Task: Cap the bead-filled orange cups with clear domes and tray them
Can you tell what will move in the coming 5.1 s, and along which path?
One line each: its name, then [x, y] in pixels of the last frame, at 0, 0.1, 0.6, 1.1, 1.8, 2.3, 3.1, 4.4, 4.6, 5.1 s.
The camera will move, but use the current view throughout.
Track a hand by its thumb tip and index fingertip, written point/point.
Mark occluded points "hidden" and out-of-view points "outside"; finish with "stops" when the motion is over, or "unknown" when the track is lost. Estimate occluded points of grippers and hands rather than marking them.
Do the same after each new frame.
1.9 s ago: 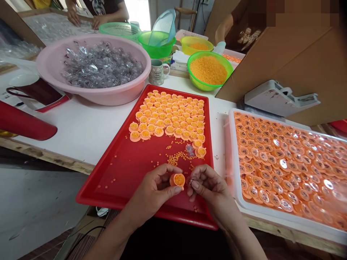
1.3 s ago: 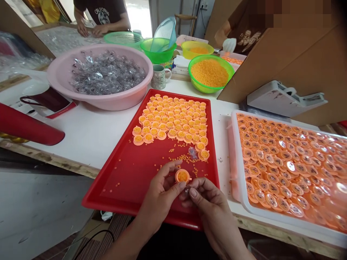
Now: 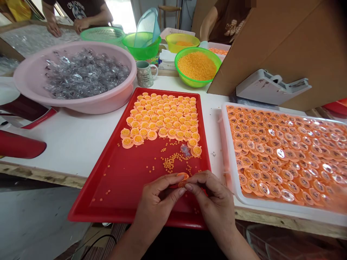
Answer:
bead-filled orange cup: [183, 180] [183, 180] [181, 182] [178, 185] [177, 182] [178, 184] [180, 174] hidden hidden hidden
bead-filled orange cup: [196, 151] [196, 151] [196, 151] [196, 151] [196, 151] [196, 151] [196, 151] [196, 151] [196, 151] [187, 162]
clear plastic dome: [184, 186] [183, 186] [181, 188] [178, 191] hidden hidden hidden hidden hidden hidden
left hand: [184, 188]/[188, 177] [184, 189]/[189, 178] [181, 188]/[181, 174] [181, 189]/[177, 179] [180, 187]/[173, 173] [183, 187]/[183, 179] unknown
right hand: [190, 182]/[188, 185] [191, 182]/[190, 185] [190, 189]/[188, 188] [187, 191]/[183, 193] [185, 187]/[182, 191] [187, 186]/[184, 192] [184, 191]/[186, 178] unknown

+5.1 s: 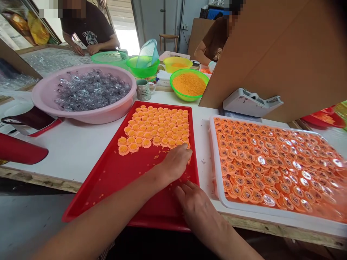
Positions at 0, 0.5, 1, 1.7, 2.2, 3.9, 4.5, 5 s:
bead-filled orange cup: [178, 168] [166, 182] [157, 188] [168, 197] hidden hidden hidden hidden
clear plastic dome: [180, 193] [180, 197] [170, 197] [167, 198] hidden hidden hidden hidden
left hand: [185, 159]/[189, 164] [169, 183]/[167, 173] [164, 194]/[162, 180] [163, 204]/[174, 184] [170, 202]/[181, 187] unknown
right hand: [187, 200]/[176, 203] [178, 200]/[177, 189] [168, 199]/[170, 193] [169, 195]/[166, 197] [174, 197]/[168, 204] unknown

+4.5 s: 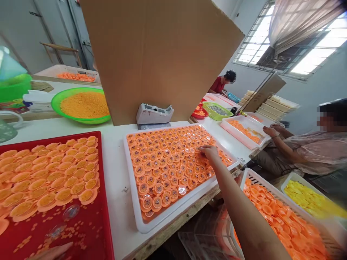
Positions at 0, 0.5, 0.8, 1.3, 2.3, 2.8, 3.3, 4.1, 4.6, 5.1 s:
bead-filled orange cup: [88, 196] [88, 196] [88, 196] [88, 196] outside outside outside outside outside outside
clear plastic dome: [71, 212] [70, 216] [72, 222] hidden hidden outside stops
right hand: [202, 139]/[203, 138] [161, 177]/[160, 175] [93, 254]/outside outside outside outside outside outside outside outside

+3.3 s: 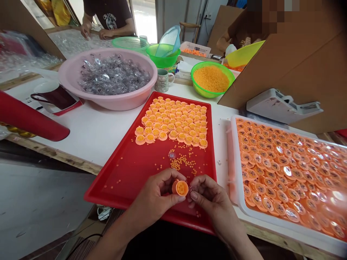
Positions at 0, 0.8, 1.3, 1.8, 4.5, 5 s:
bead-filled orange cup: [181, 188] [191, 193] [193, 189] [193, 190] hidden hidden
bead-filled orange cup: [163, 136] [163, 136] [163, 136] [163, 136] [163, 136] [167, 146]
clear plastic dome: hidden [173, 175] [173, 175] [173, 175] hidden [195, 184]
left hand: [185, 194]/[186, 183] [184, 194]/[197, 184] [194, 195]/[199, 186] [185, 197]/[202, 181] [153, 138]/[157, 138] [167, 146]/[168, 150]
right hand: [192, 191]/[193, 189] [194, 194]/[198, 194] [195, 192]/[198, 192] [203, 196]/[197, 197] [176, 187]/[166, 192] [196, 182]/[198, 185]

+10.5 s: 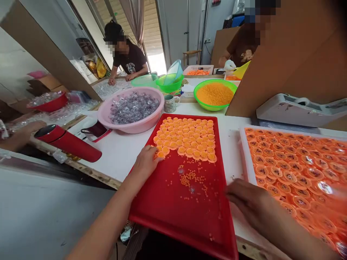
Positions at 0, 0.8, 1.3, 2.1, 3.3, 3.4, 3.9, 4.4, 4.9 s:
bead-filled orange cup: [160, 155] [168, 192] [183, 200] [179, 197] [181, 196] [181, 196] [175, 196] [183, 197] [190, 199]
clear plastic dome: [181, 170] [193, 186] [195, 203] [192, 205] [199, 199] [201, 199] [204, 202] [207, 208] [214, 217]
left hand: [159, 158]/[159, 155] [178, 198]/[177, 190] [192, 206]/[191, 194] [189, 204]/[188, 193] [190, 202]/[190, 190] [188, 200]/[188, 194] [180, 197]/[187, 192] [189, 197]/[195, 202] [194, 201]/[191, 198]
right hand: [231, 194]/[228, 198] [196, 184]/[192, 179] [197, 200]/[195, 196] [194, 203]/[198, 201] [202, 200]/[200, 194] [204, 199]/[205, 195] [206, 203]/[206, 201] [212, 209]/[212, 207] [215, 215]/[216, 217]

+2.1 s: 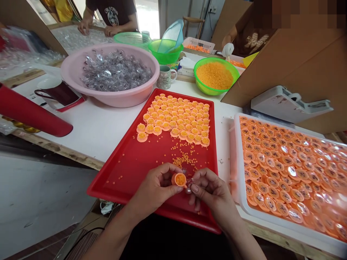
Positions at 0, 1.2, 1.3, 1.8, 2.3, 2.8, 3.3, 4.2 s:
bead-filled orange cup: [179, 180] [181, 180] [178, 179] [174, 180] [179, 180] [183, 180] [195, 186] [190, 187]
clear plastic dome: [190, 187] [201, 183] [203, 182] [206, 186] [205, 190] [209, 197] [204, 189] [194, 191]
left hand: [185, 185]/[184, 175] [187, 184]/[186, 172] [183, 182]/[182, 176] [177, 179]/[184, 174] [186, 179]/[191, 183] [188, 182]/[185, 179] [198, 178]/[200, 175] [194, 196]/[192, 172]
right hand: [190, 185]/[193, 182] [201, 182]/[198, 176] [205, 182]/[204, 178] [206, 186]/[205, 183] [208, 190]/[208, 189] [212, 196]/[211, 197] [209, 188]/[206, 185] [196, 190]/[195, 188]

